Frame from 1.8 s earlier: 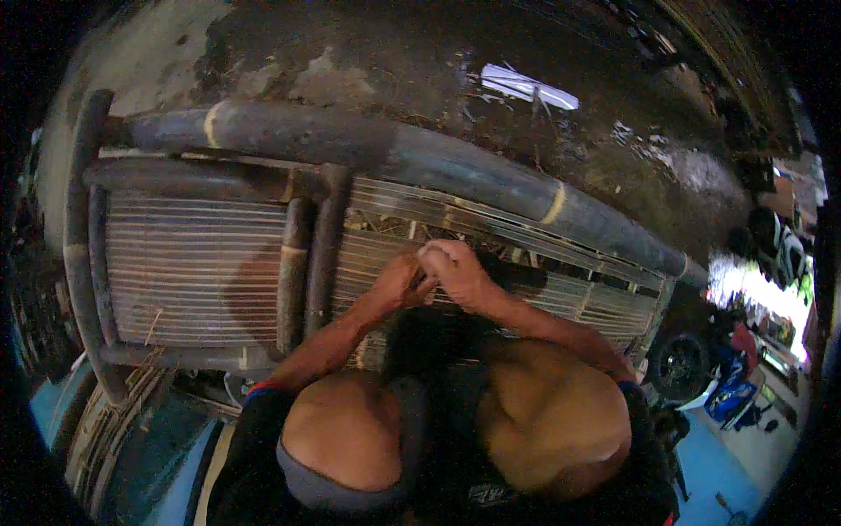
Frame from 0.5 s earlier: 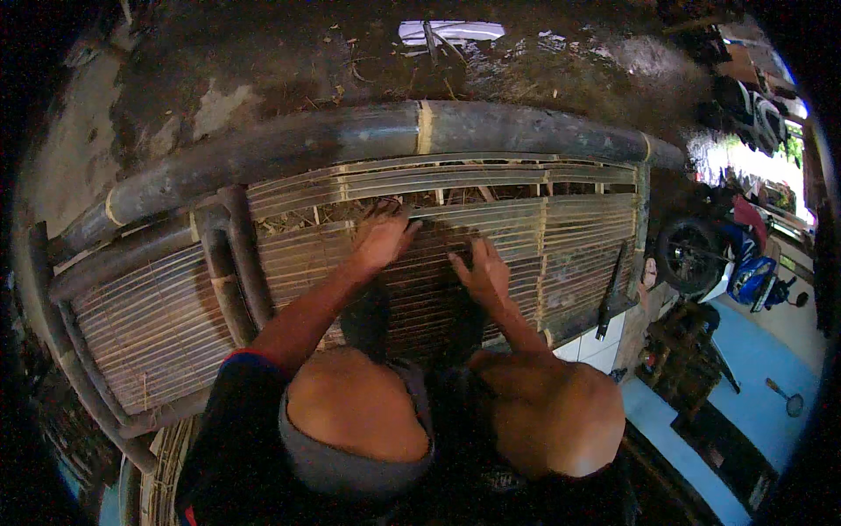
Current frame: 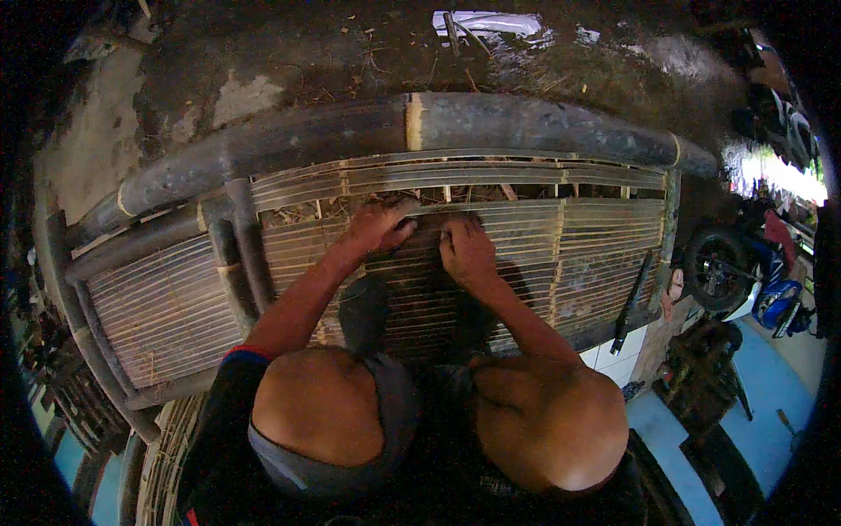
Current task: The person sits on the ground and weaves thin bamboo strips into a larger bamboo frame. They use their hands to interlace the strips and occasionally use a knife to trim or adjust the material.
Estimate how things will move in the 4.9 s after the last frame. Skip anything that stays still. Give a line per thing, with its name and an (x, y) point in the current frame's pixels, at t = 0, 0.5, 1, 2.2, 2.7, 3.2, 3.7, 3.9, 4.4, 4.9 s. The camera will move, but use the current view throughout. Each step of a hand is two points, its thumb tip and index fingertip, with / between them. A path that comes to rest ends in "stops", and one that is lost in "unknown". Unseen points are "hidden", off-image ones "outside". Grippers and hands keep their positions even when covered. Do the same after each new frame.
thin binding strip: (436, 226) (435, 232) (440, 241) (492, 207) (501, 192) (529, 245) (542, 225) (531, 224) (512, 217) (550, 244)
left hand: (416, 228)/(418, 201) (426, 228)/(417, 196) (455, 221)/(442, 200) (421, 190)/(428, 197) (422, 191)/(422, 196) (425, 185)/(434, 197) (401, 204)/(405, 189) (402, 210)/(412, 191) (433, 193)/(441, 196) (441, 198)/(446, 206)
right hand: (439, 245)/(450, 225) (438, 249)/(449, 238) (442, 258)/(439, 268) (502, 215)/(529, 184) (524, 196)/(511, 197) (649, 295)/(642, 288) (545, 234)/(555, 215) (525, 239)/(545, 211) (511, 229)/(533, 212) (551, 253)/(579, 236)

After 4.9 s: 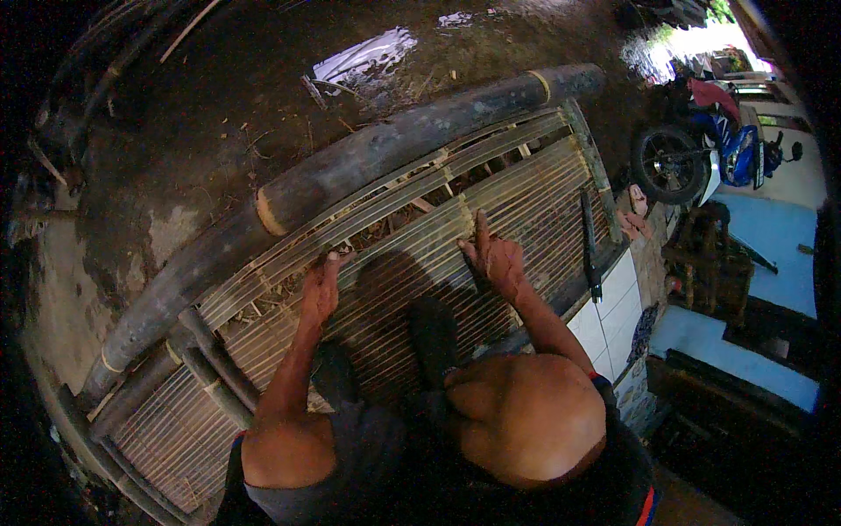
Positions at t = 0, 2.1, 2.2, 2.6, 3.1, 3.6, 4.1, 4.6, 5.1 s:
thin binding strip: (463, 237) (421, 237) (422, 237) (386, 243) (393, 239) (396, 236) (392, 240) (398, 237) (393, 228)
left hand: (333, 255)/(346, 258) (320, 264)/(342, 277) (321, 260)/(342, 276) (333, 257)/(329, 263) (381, 250)/(379, 219) (388, 241)/(382, 234) (379, 255)/(378, 245) (389, 243)/(383, 245) (387, 256)/(382, 239)
right hand: (467, 245)/(486, 214) (431, 253)/(428, 233) (428, 255)/(426, 231) (413, 235)/(401, 230) (414, 242)/(407, 231) (410, 249)/(404, 235) (414, 253)/(407, 238) (418, 260)/(409, 235) (405, 221)/(408, 210)

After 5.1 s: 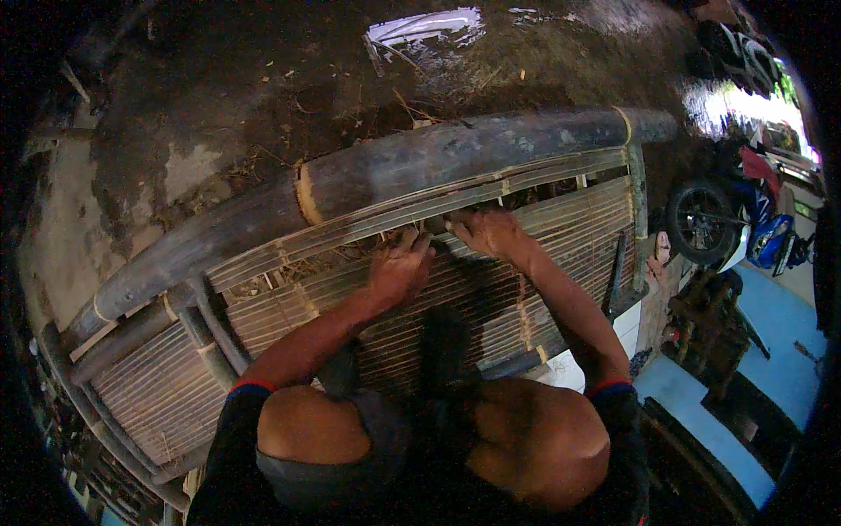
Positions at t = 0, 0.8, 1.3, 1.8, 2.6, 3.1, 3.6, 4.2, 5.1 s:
thin binding strip: (440, 230) (445, 229) (450, 225) (447, 241) (460, 244) (543, 269) (399, 246) (350, 245) (389, 257)
left hand: (428, 259)/(427, 239) (430, 241)/(427, 230) (444, 234)/(440, 232) (440, 225)/(428, 228) (435, 223)/(435, 226) (426, 213)/(452, 223) (360, 253)/(385, 254) (380, 251)/(376, 243) (373, 240)/(370, 234)
right hand: (455, 227)/(459, 215) (464, 231)/(458, 218) (465, 232)/(460, 219) (462, 248)/(456, 250) (481, 249)/(475, 255) (617, 307)/(615, 305) (420, 269)/(419, 245) (344, 265)/(342, 259) (390, 286)/(391, 275)

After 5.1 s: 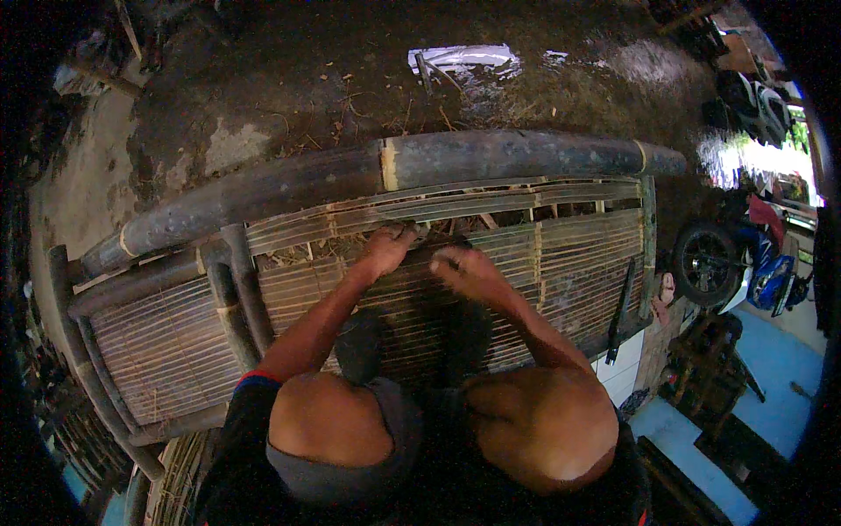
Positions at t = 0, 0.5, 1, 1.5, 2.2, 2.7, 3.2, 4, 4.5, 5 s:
thin binding strip: (431, 247) (437, 236) (439, 234) (427, 234) (443, 243) (437, 250) (436, 269) (433, 249) (439, 231) (433, 243)
left hand: (418, 230)/(413, 228) (451, 220)/(442, 219) (443, 229)/(437, 211) (434, 219)/(429, 209) (430, 237)/(417, 239) (430, 256)/(435, 245) (439, 328)/(442, 323) (419, 248)/(413, 228) (422, 250)/(418, 240) (420, 257)/(422, 238)
right hand: (432, 269)/(432, 263) (428, 237)/(425, 246) (431, 236)/(430, 245) (426, 246)/(429, 246) (452, 248)/(456, 247) (441, 259)/(438, 257) (457, 247)/(460, 252) (447, 276)/(448, 267) (461, 223)/(452, 229) (448, 254)/(446, 257)

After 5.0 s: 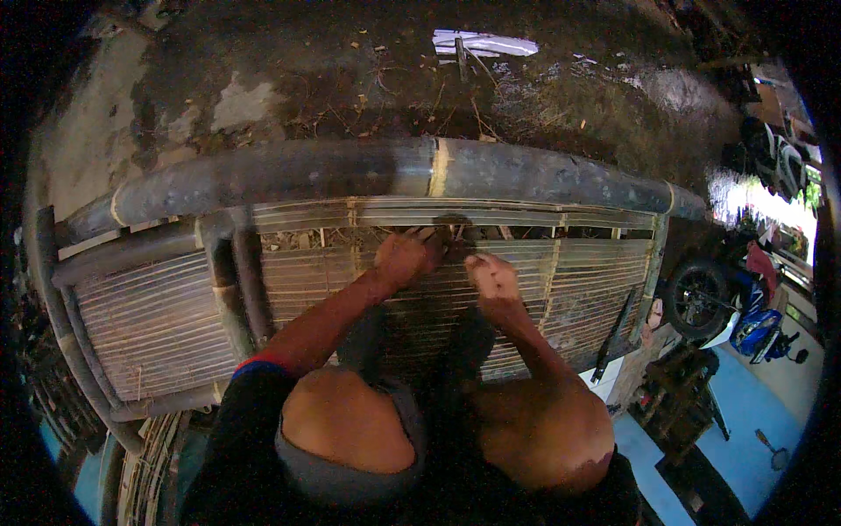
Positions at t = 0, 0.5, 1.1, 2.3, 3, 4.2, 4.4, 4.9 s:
thin binding strip: (455, 246) (456, 269) (534, 273) (541, 248) (528, 248) (601, 273) (629, 265) (627, 276)
left hand: (437, 256)/(441, 237) (462, 275)/(472, 270) (426, 249)/(421, 233) (526, 239)/(509, 233) (517, 235)/(511, 228) (546, 256)/(540, 237) (545, 242)/(530, 228) (517, 248)/(516, 228)
right hand: (472, 263)/(467, 264) (450, 270)/(445, 278) (546, 279)/(545, 271) (556, 262)/(572, 246) (542, 266)/(555, 253) (622, 275)/(613, 278) (653, 266)/(643, 267) (698, 309)/(694, 304)

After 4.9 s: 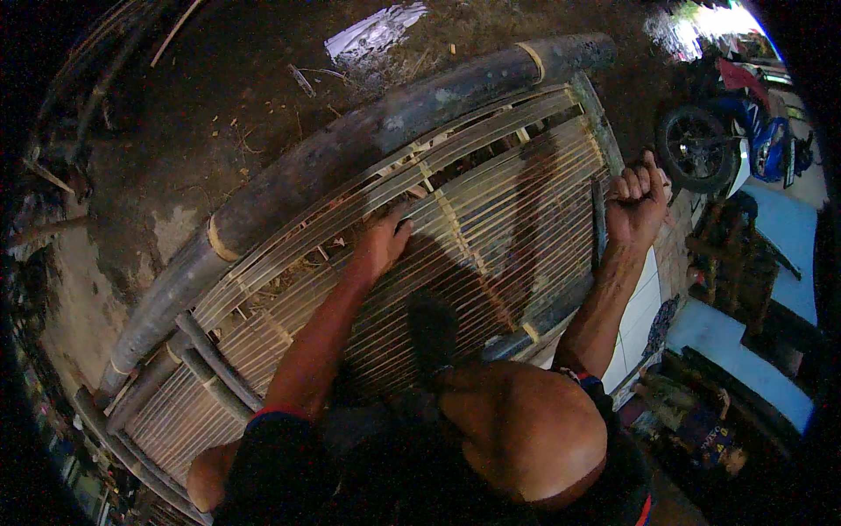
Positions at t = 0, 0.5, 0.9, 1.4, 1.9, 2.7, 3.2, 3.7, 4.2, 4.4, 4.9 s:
thin binding strip: (539, 181) (429, 234) (431, 221) (455, 221) (456, 227) (455, 220) (442, 198) (434, 192) (441, 189) (434, 193) (449, 188)
left hand: (410, 223)/(404, 203) (398, 229)/(394, 209) (397, 224)/(394, 210) (416, 216)/(415, 199) (430, 222)/(422, 204) (441, 212)/(417, 196) (428, 200)/(422, 200) (423, 187)/(418, 187) (439, 175)/(435, 174) (430, 177)/(423, 171) (442, 201)/(428, 191)
right hand: (663, 166)/(651, 163) (433, 239)/(447, 229) (431, 229)/(442, 230) (480, 227)/(485, 204) (468, 245)/(471, 225) (465, 234)/(472, 228) (460, 196)/(443, 198) (437, 197)/(441, 198) (432, 185)/(440, 198) (419, 188)/(430, 199) (484, 181)/(491, 175)

